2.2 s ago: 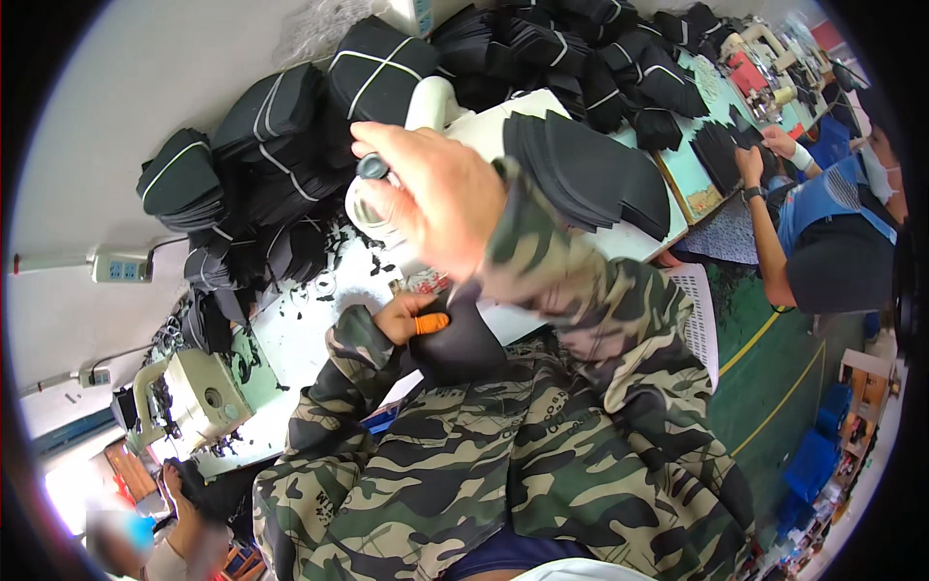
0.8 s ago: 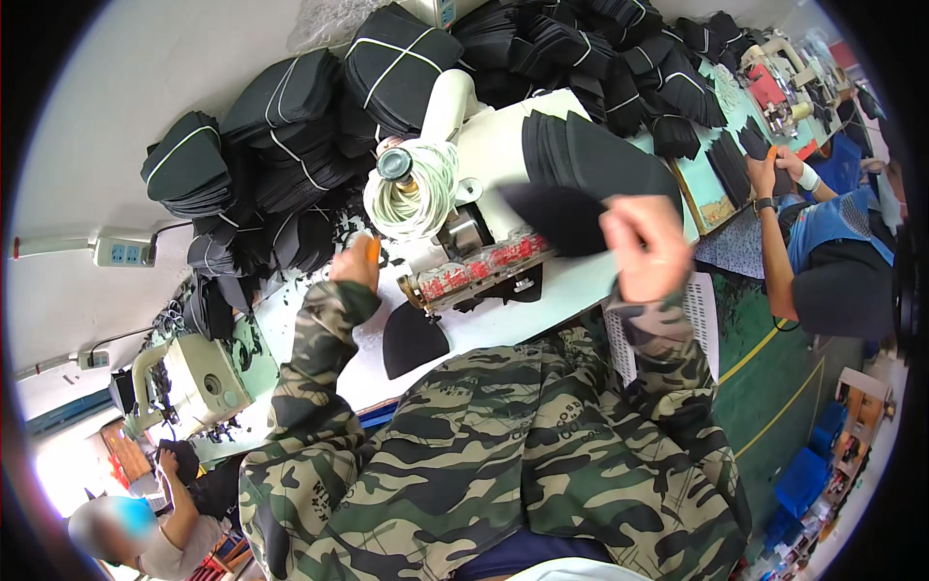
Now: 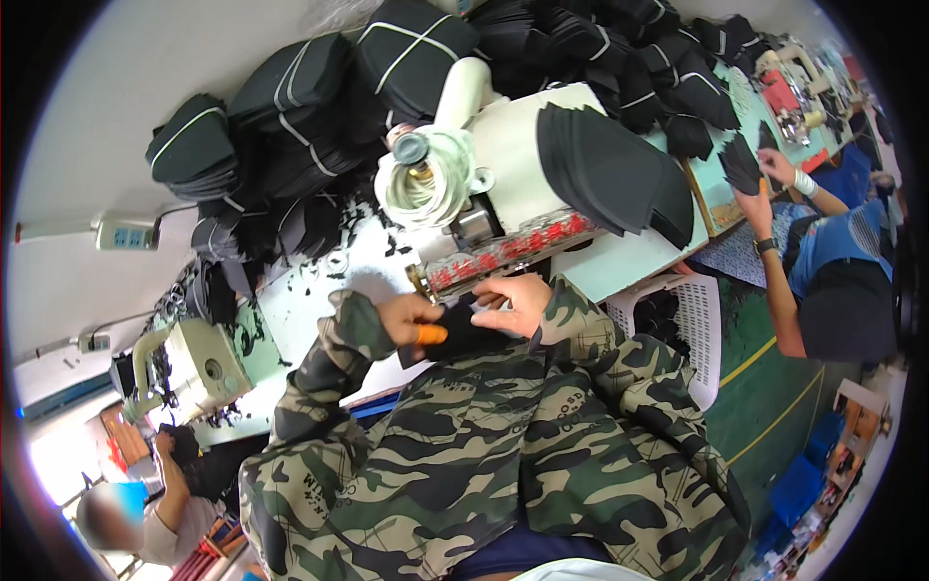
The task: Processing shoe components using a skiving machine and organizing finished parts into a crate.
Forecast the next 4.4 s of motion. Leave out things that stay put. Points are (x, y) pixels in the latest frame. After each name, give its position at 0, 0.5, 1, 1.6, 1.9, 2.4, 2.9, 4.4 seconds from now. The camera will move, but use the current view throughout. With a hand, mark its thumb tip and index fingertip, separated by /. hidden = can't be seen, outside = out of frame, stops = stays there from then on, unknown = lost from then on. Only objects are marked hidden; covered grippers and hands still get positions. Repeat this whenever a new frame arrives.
black curved shoe piece: (462, 328) (437, 308) (469, 272) (632, 134) (619, 169) stops
black curved shoe piece: hidden hidden (422, 336) (427, 336) (436, 338) (433, 350) (444, 311) (469, 273)
left hand: (441, 340)/(450, 340) (434, 263)/(438, 268) (442, 244)/(444, 256) (409, 308)/(394, 293) (422, 324)/(412, 312) (438, 331)/(442, 330) (435, 279)/(446, 279) (455, 248)/(460, 250)
right hand: (480, 316)/(479, 297) (483, 262)/(488, 259) (495, 244)/(496, 233) (638, 191)/(634, 175) (501, 296)/(501, 280) (496, 168)/(495, 117) (467, 279)/(479, 283) (495, 241)/(493, 217)

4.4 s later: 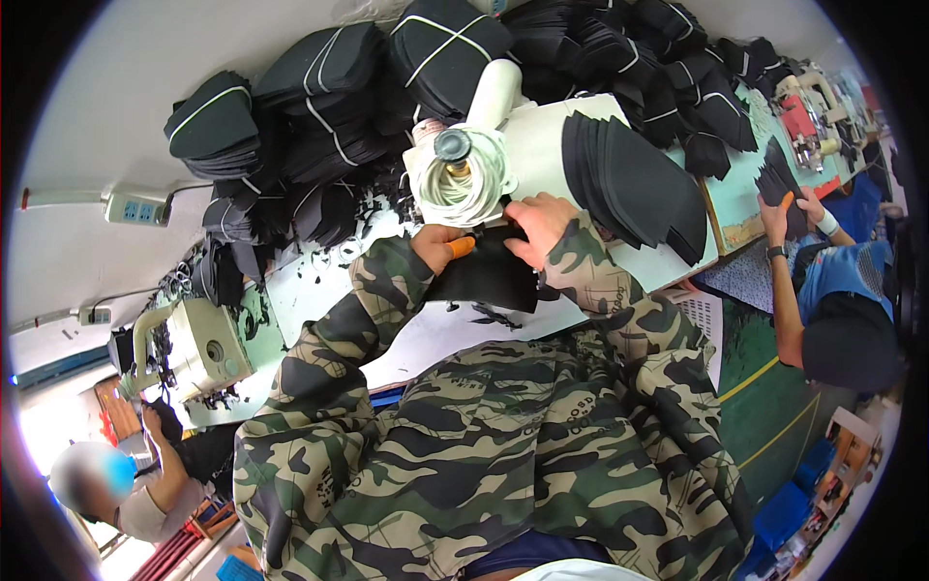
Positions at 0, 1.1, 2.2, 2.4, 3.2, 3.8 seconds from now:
black curved shoe piece: (486, 272) (545, 294) hidden hidden hidden hidden
stack of black shoe pieces: (618, 180) (618, 180) (642, 152) (644, 164) (697, 182) (655, 292)
left hand: (474, 245)/(479, 247) (492, 248)/(518, 276) (534, 170)/(532, 143) (526, 173)/(496, 117) (645, 191)/(642, 155) (632, 285)/(613, 267)
right hand: (515, 242)/(515, 218) (571, 280)/(565, 272) (633, 169)/(614, 143) (619, 185)/(649, 113) (648, 204)/(648, 170) (640, 298)/(632, 282)

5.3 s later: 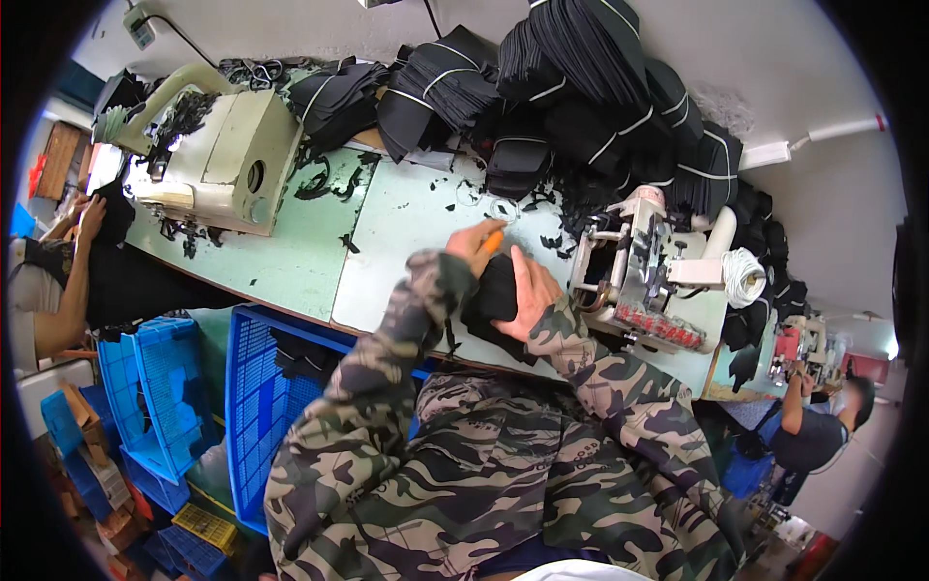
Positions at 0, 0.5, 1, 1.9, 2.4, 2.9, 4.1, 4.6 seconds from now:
stack of black shoe pieces: (493, 295) (425, 324) outside (445, 547) (340, 550) (351, 560) outside (366, 568)
white elastic band: (501, 208) hidden hidden hidden (466, 439) (476, 460) (454, 483) (452, 475)
left hand: (498, 237)/(505, 225) (485, 239)/(482, 224) (520, 357)/(519, 337) (541, 460)/(528, 431) (447, 441)/(424, 430) (438, 474)/(412, 437) (414, 474)/(450, 452) (452, 487)/(423, 455)

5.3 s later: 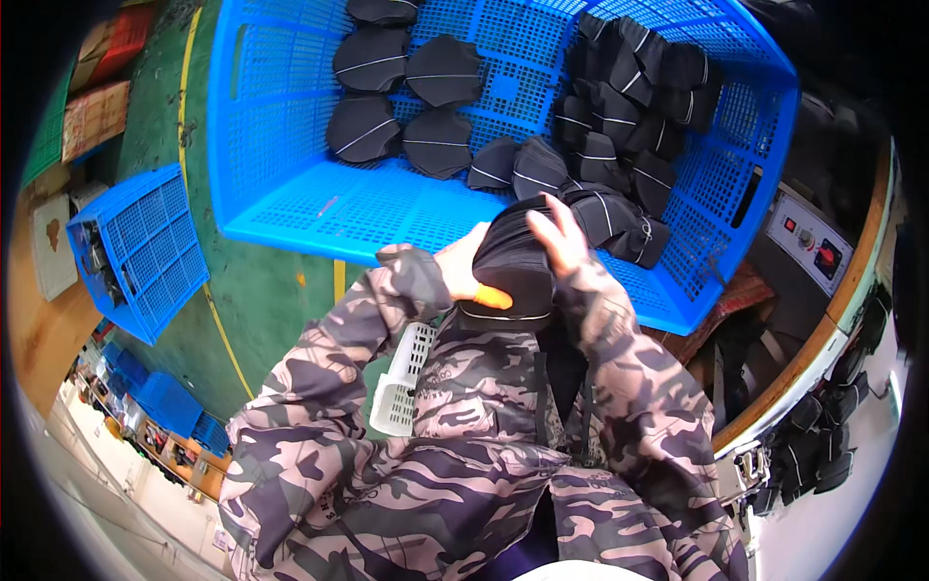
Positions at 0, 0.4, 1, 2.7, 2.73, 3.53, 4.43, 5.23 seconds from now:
stack of black shoe pieces: (515, 266) (501, 142) (502, 174) (617, 485) (617, 485) hidden hidden hidden
white elastic band: (511, 317) (472, 199) (478, 214) hidden hidden hidden hidden hidden
left hand: (507, 299)/(500, 231) (478, 180)/(475, 151) (467, 164)/(464, 164) (662, 435)/(668, 426) (670, 433)/(677, 424) (722, 422)/(714, 412) (757, 406)/(754, 401) (761, 422)/(769, 421)
right hand: (528, 221)/(542, 195) (603, 302)/(616, 282) (613, 320)/(622, 306) (680, 457)/(674, 445) (686, 453)/(679, 439) (670, 441)/(660, 439) (667, 443)/(661, 439) (672, 448)/(668, 449)

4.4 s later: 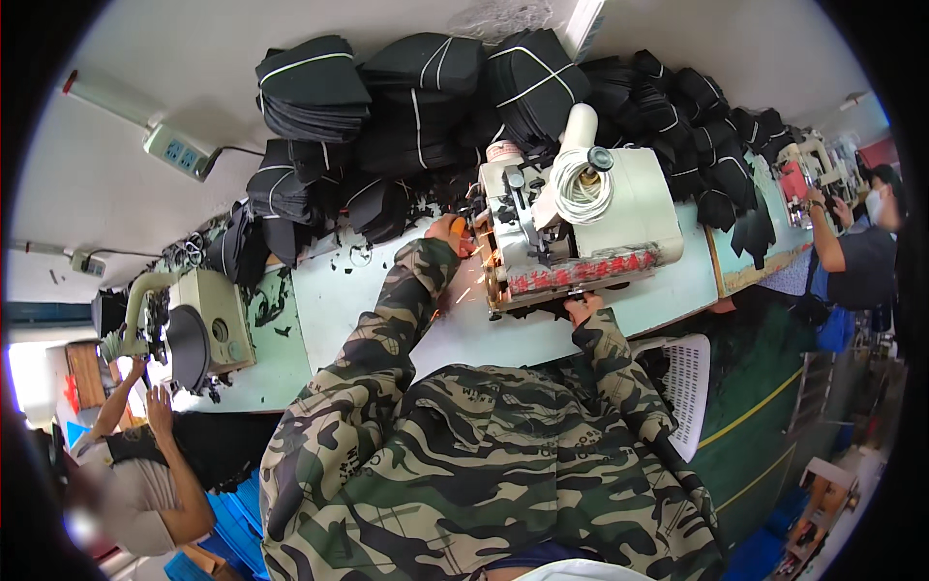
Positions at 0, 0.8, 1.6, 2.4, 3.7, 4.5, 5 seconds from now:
bundle of black shoe pieces: (312, 90) (312, 90) (312, 90) (312, 90) (312, 90) (340, 78) (333, 228)
white elastic band: (305, 61) (305, 61) (305, 61) (305, 61) (305, 61) (331, 53) (328, 204)
left hand: (459, 222)/(461, 217) (461, 229)/(452, 210) (462, 272)/(453, 248) (445, 212)/(451, 230) (386, 179)/(392, 161) (320, 58)/(277, 71) (273, 210)/(300, 196)
right hand: (565, 301)/(568, 302) (567, 295)/(572, 294) (556, 320)/(584, 299) (553, 299)/(566, 289) (564, 300)/(565, 290) (565, 294)/(568, 296) (553, 335)/(551, 312)

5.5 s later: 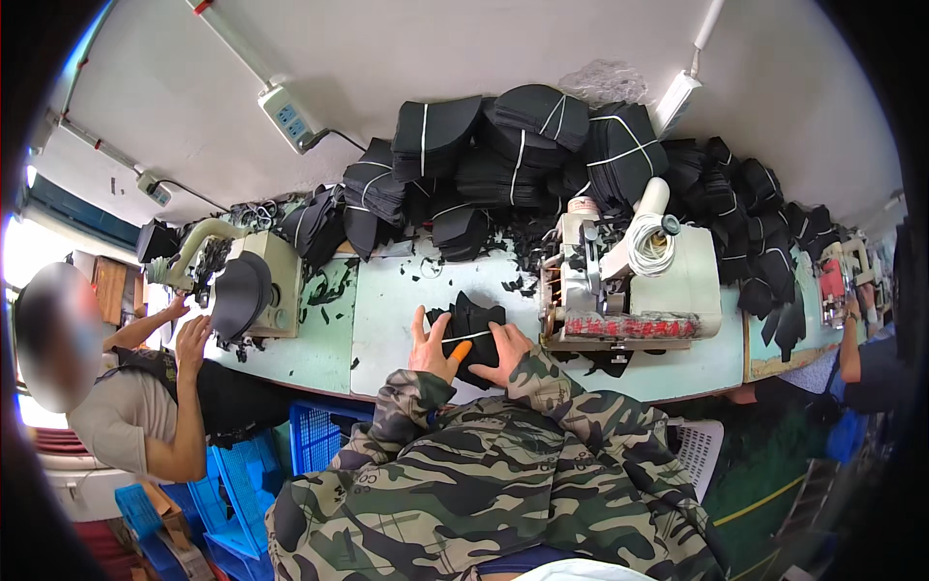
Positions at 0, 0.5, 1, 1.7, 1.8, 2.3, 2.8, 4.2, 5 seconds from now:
bundle of black shoe pieces: (472, 337) (499, 326) (478, 329) (479, 329) (486, 324) (475, 342) (469, 329) (464, 320) (435, 336)
white elastic band: (467, 337) (472, 320) (475, 305) (434, 281) stops
left hand: (463, 343)/(445, 317) (506, 325)/(500, 329) (461, 305)/(458, 305) (459, 285)/(480, 290) (476, 296)/(489, 292) (463, 315)/(474, 303) (438, 314)/(455, 303) (446, 335)/(415, 286) (439, 340)/(394, 300)
right hand: (475, 370)/(495, 322) (486, 364)/(524, 306) (490, 362)/(498, 303) (490, 364)/(497, 304) (493, 351)/(508, 293) (489, 372)/(500, 308) (484, 362)/(494, 298) (473, 335)/(478, 334) (449, 361)/(464, 321)

